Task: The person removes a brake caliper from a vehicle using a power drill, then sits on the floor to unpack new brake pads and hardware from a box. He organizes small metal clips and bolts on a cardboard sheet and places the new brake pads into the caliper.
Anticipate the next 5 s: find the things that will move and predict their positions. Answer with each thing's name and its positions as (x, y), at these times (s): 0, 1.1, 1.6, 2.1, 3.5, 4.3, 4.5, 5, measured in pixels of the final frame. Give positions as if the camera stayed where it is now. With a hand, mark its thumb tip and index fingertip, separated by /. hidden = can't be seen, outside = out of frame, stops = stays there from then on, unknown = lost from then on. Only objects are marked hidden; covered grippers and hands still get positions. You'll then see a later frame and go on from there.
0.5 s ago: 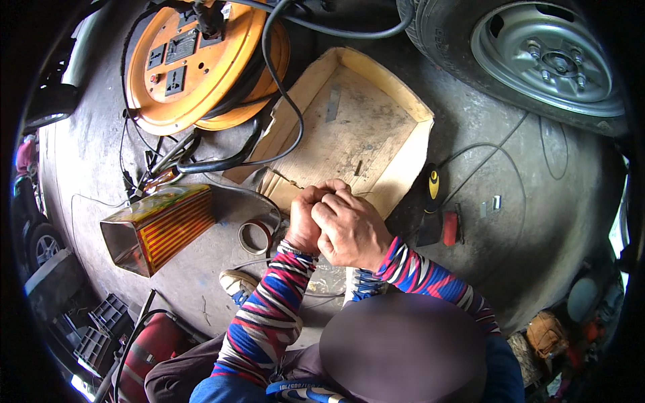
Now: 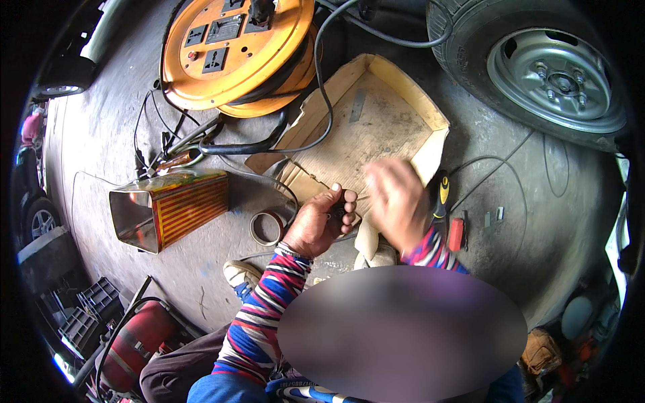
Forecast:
shallow brown cardboard box: (363, 146) (363, 146) (363, 146) (363, 146) (399, 184) (370, 190) (374, 181) (350, 167)
left hand: (335, 185)/(352, 194) (114, 221)/(140, 227) (151, 229)/(160, 210) (281, 237)/(276, 232) (354, 182)/(338, 179) (332, 216)/(313, 183) (361, 271)/(323, 192) (299, 238)/(292, 167)
right hand: (373, 187)/(372, 170) (382, 177)/(376, 171) (411, 146)/(413, 139) (401, 206)/(410, 197) (459, 223)/(453, 209) (365, 233)/(351, 246) (365, 220)/(347, 229) (475, 215)/(511, 213)

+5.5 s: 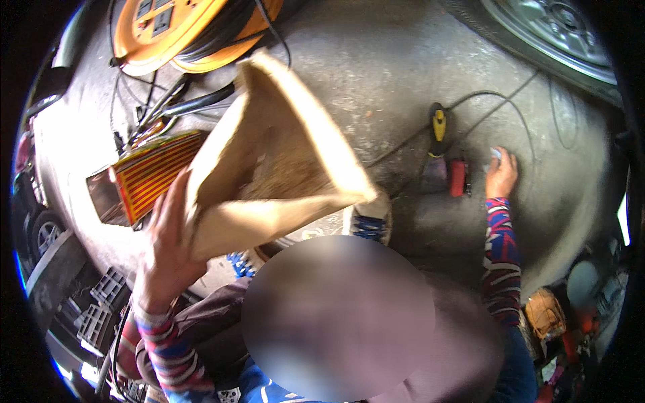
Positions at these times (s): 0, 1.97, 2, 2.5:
shallow brown cardboard box: (270, 166) (238, 223) (237, 220) (244, 207)
scraper with yellow and black handle: (436, 146) (483, 162) (484, 160) (487, 156)
red and black brake pad: (459, 177) (473, 168) (475, 166) (474, 163)
left hand: (201, 239)/(185, 173) (225, 289)/(191, 223) (224, 288)/(189, 222) (217, 279)/(174, 223)
right hand: (497, 157)/(498, 146) (465, 174)/(477, 171) (466, 173)/(478, 170) (463, 172)/(478, 175)

